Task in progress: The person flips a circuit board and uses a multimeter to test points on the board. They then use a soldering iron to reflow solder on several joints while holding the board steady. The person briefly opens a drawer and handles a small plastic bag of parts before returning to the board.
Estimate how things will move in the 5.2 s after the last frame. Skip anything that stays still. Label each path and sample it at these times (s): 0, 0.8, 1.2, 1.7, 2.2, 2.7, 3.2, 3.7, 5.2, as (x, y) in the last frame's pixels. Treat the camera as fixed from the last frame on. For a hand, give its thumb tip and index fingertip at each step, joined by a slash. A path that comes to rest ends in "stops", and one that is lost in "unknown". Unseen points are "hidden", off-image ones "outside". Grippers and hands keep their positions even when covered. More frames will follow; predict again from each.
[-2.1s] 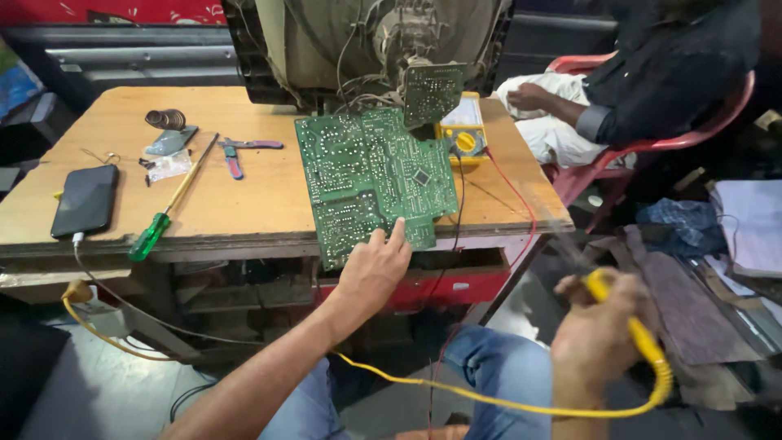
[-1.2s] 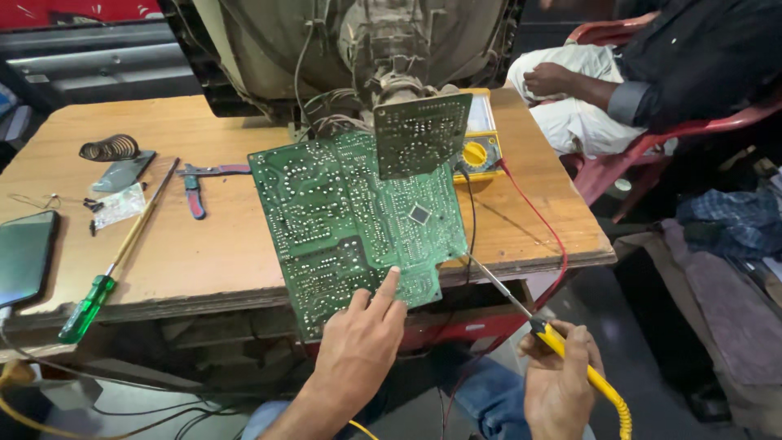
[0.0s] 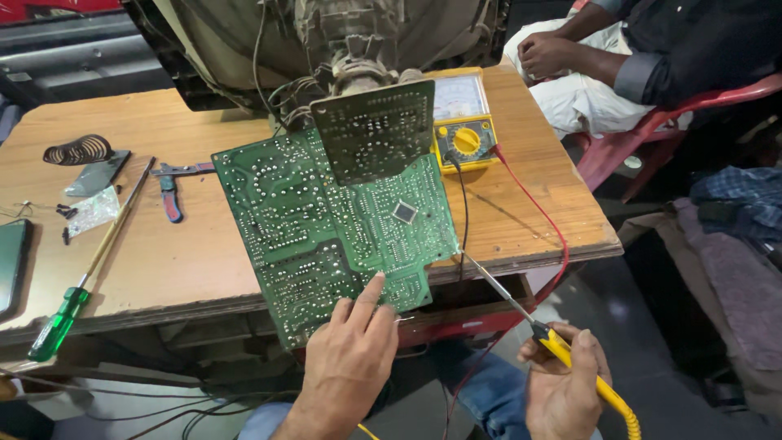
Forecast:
yellow soldering iron: (552, 342) (560, 345) (562, 350) (572, 347) (544, 347) (426, 343) (427, 348) (439, 337) (493, 279)
small red and white solder wire box: hidden hidden hidden hidden (359, 371) (340, 415) (351, 395) (362, 371) (245, 323)
left hand: (393, 328)/(386, 320) (419, 300)/(423, 268) (433, 284)/(429, 238) (436, 310)/(428, 295) (381, 357)/(379, 349) (384, 397)/(381, 384) (396, 380)/(392, 363) (401, 362)/(398, 348) (279, 294)/(269, 290)
right hand: (592, 339)/(562, 330) (599, 343)/(567, 335) (599, 346)/(564, 339) (614, 345)/(577, 340) (578, 349)/(557, 344) (424, 376)/(419, 361) (414, 369)/(414, 359) (430, 355)/(430, 348) (512, 297)/(495, 270)

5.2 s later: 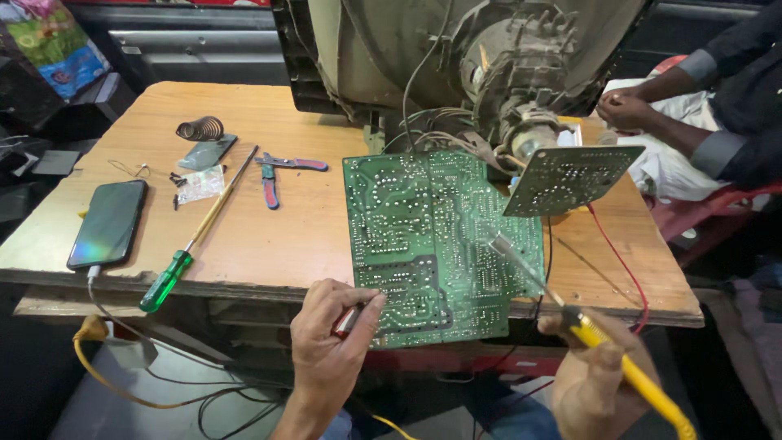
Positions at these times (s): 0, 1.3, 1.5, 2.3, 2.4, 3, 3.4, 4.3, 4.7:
yellow soldering iron: (586, 330) (548, 330) (547, 331) (510, 328) (509, 326) (491, 329) (485, 331) (469, 338) (467, 338)
small red and white solder wire box: (347, 321) (396, 274) (387, 267) (354, 272) stops
left hand: (380, 301)/(372, 296) (421, 259)/(417, 250) (410, 252)/(407, 242) (379, 258)/(373, 252) (378, 254)/(372, 253) (381, 251)/(374, 247) (381, 249)/(375, 250) (380, 255)/(373, 249) (381, 257)/(374, 250)
right hand: (611, 353)/(584, 321) (544, 330)/(556, 318) (541, 330)/(552, 320) (511, 331)/(515, 314) (509, 328)/(515, 312) (485, 326)/(493, 315) (482, 330)/(487, 317) (465, 334)/(465, 323) (463, 334)/(465, 324)

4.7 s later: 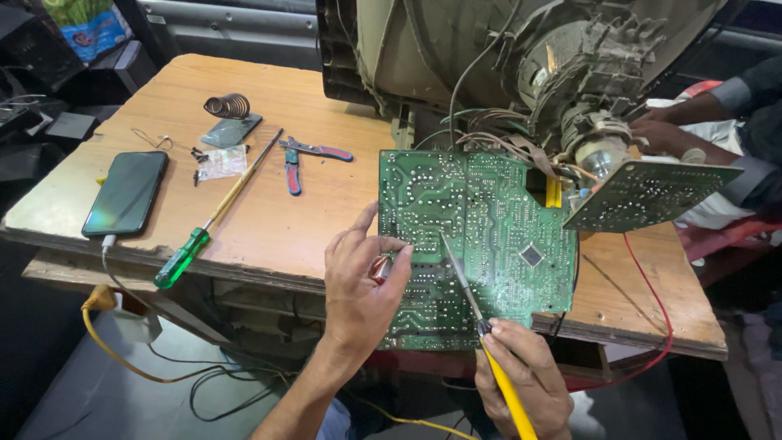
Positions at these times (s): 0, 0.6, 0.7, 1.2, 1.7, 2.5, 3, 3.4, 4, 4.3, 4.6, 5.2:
yellow soldering iron: (490, 350) (494, 347) (494, 347) (495, 348) (507, 347) (506, 339) (510, 327) (521, 316) (535, 318) (513, 330) (421, 331) (257, 330)
small red and white solder wire box: (380, 268) (379, 268) (379, 268) (378, 269) (362, 267) (322, 241) (327, 241) (330, 241) (320, 244) (315, 246) stops
left hand: (407, 257)/(401, 249) (407, 258)/(401, 248) (407, 258)/(401, 249) (405, 257)/(399, 249) (386, 250)/(381, 244) (337, 229)/(333, 227) (343, 229)/(337, 228) (342, 230)/(336, 225) (342, 231)/(339, 225) (348, 236)/(333, 215) (337, 262)/(302, 218) (253, 364)/(239, 320)
right hand: (485, 345)/(490, 335) (491, 348)/(498, 334) (489, 345)/(497, 333) (489, 347)/(496, 335) (512, 350)/(516, 339) (500, 341)/(514, 325) (507, 327)/(518, 312) (521, 317)/(523, 305) (543, 327)/(543, 308) (499, 334)/(501, 310) (405, 349)/(424, 323) (226, 368)/(260, 283)

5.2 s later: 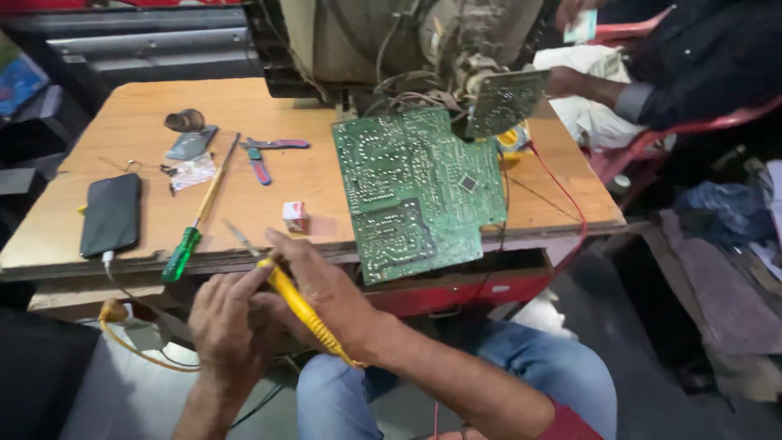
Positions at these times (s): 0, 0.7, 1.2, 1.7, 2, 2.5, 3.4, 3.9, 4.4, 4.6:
yellow soldering iron: (276, 276) (116, 137) (172, 138) (164, 137) stops
large green circuit board: (415, 193) (415, 193) (415, 193) (415, 193) (415, 193) (415, 193) (424, 214) (428, 204) (433, 199) (433, 200)
red-fronted wooden drawer: (455, 293) (455, 293) (455, 293) (455, 293) (458, 294) (458, 304) (455, 330) (462, 323) stops
pale green banknote: (580, 26) (580, 26) (580, 26) (548, 146) (540, 153) (559, 274) hidden hidden hidden hidden
left hand: (279, 301)/(262, 265) (131, 129)/(113, 124) (175, 143)/(174, 121) (253, 284)/(249, 282) (403, 325)/(404, 300) (412, 313)/(412, 292) (428, 353)/(409, 312) (408, 331)/(407, 307) (405, 322)/(402, 297) (405, 323)/(402, 297)
right hand: (262, 301)/(273, 229) (577, 250)/(569, 246) (594, 186)/(602, 180) (534, 146)/(550, 133) (539, 147)/(550, 143) (597, 268)/(602, 265) (504, 288)/(490, 268) (527, 291)/(516, 279) (505, 311)/(503, 297) (521, 303)/(513, 292)

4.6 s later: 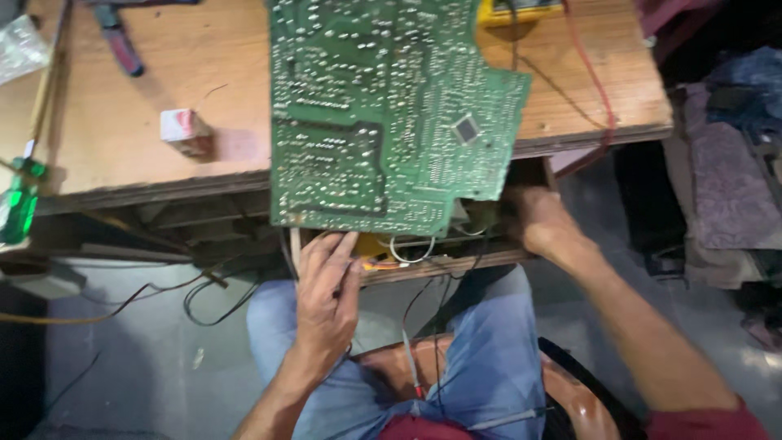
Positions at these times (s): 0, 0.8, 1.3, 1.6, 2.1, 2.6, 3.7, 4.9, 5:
large green circuit board: (385, 108) (382, 91) (380, 84) (379, 84) (385, 76) (383, 83) (385, 80) (381, 86) (380, 87)
red-fronted wooden drawer: (422, 268) (422, 268) (422, 268) (422, 268) (422, 268) (422, 268) (439, 264) (437, 202) (437, 202)
yellowish banknote: (469, 218) hidden hidden hidden hidden (656, 84) outside hidden hidden
left hand: (359, 264)/(355, 234) (358, 248)/(356, 214) (356, 245)/(356, 213) (357, 245)/(357, 212) (357, 242)/(357, 212) (357, 232)/(355, 208) (360, 204)/(367, 201) stops
right hand: (506, 218)/(498, 203) (421, 212)/(403, 200) (431, 211)/(422, 193) (419, 222)/(422, 221) (446, 204)/(437, 196) (668, 89)/(662, 99) (441, 273)/(456, 273) (696, 191)/(670, 194) (692, 185)/(667, 187)

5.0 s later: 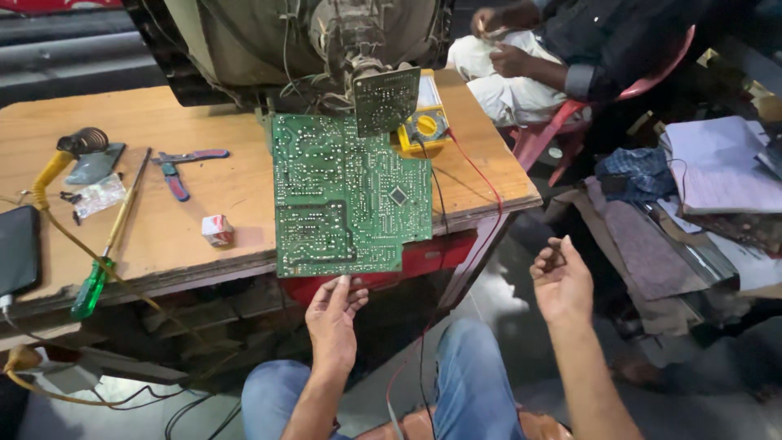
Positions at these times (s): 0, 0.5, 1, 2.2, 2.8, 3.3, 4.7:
small clear plastic bag of parts: hidden hidden (680, 222) (377, 314) (316, 308) (209, 271) (129, 211)
left hand: (340, 282)/(347, 279) (330, 286)/(335, 281) (333, 286)/(337, 281) (349, 323)/(356, 295) (292, 319)/(292, 299) (181, 269)/(181, 252) (88, 204)/(85, 192)
right hand: (571, 238)/(557, 242) (655, 244)/(613, 224) (717, 237)/(681, 222) (391, 316)/(391, 314) (336, 309)/(336, 316) (228, 252)/(238, 259) (159, 194)/(155, 205)

